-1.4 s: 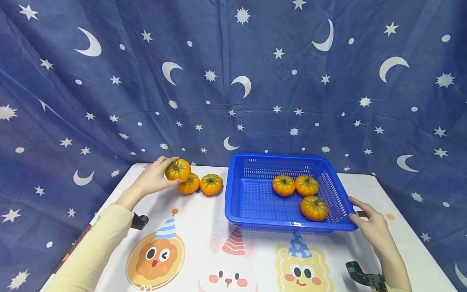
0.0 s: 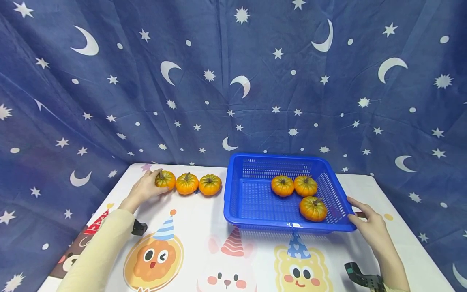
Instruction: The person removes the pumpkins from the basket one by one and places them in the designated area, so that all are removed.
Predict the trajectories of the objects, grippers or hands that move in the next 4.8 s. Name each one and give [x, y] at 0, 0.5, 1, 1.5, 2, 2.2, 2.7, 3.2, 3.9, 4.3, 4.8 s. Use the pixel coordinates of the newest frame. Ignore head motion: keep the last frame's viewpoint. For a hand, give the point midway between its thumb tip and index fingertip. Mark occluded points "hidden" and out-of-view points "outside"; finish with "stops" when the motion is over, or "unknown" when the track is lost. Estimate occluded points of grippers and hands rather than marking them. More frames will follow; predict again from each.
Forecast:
left hand: [165, 178] [166, 180] [163, 177] [164, 173] [173, 164] [178, 161] [194, 155] [220, 156] [253, 152] [270, 156] [280, 163]

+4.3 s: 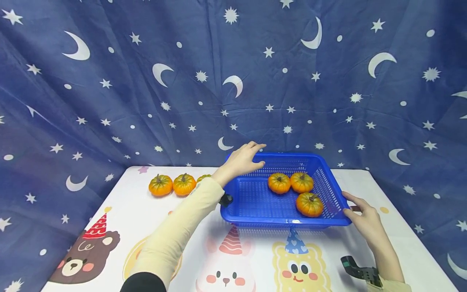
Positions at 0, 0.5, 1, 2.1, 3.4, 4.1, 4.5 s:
small orange pumpkin: [279, 183] [279, 183] [279, 183] [280, 184] [280, 182] [282, 174] [281, 169]
left hand: [265, 154] [275, 161] [280, 169] [282, 179] [280, 181] [283, 174] [281, 169]

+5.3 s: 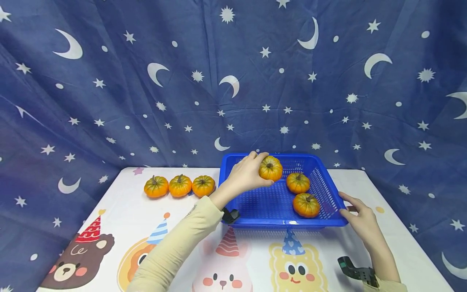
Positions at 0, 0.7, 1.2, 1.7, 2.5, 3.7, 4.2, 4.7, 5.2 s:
small orange pumpkin: [270, 169] [244, 177] [227, 183] [212, 185] [198, 196] [198, 205] stops
left hand: [270, 168] [244, 175] [228, 181] [213, 183] [197, 195] [198, 203] [196, 200] [194, 194] [201, 186]

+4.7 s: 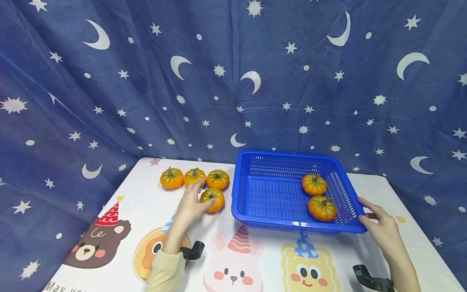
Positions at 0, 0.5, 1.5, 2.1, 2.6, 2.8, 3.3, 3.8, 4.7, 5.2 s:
left hand: [210, 189] [217, 182] [256, 164] [281, 160] [297, 163] [302, 167] [312, 177] [321, 185] [325, 204] [325, 206]

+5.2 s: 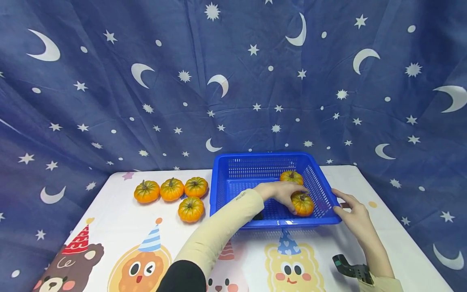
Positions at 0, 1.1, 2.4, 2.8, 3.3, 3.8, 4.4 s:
small orange pumpkin: [301, 204] [298, 199] [274, 191] [261, 193] [245, 192] [226, 186] [197, 185]
left hand: [302, 201] [298, 197] [274, 190] [262, 192] [246, 192] [226, 184] [198, 183]

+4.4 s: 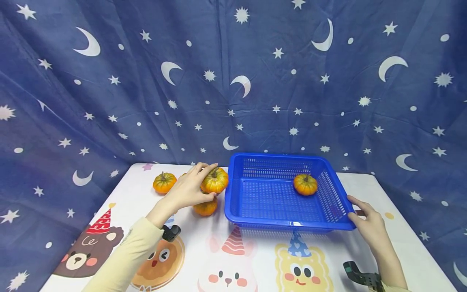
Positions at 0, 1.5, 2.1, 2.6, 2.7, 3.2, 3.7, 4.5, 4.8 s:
small orange pumpkin: [215, 180] [180, 195] [178, 202] [179, 203] stops
left hand: [216, 179] [182, 194] [179, 200] [181, 200] [181, 200] [177, 194] [174, 189] [205, 171] [219, 164]

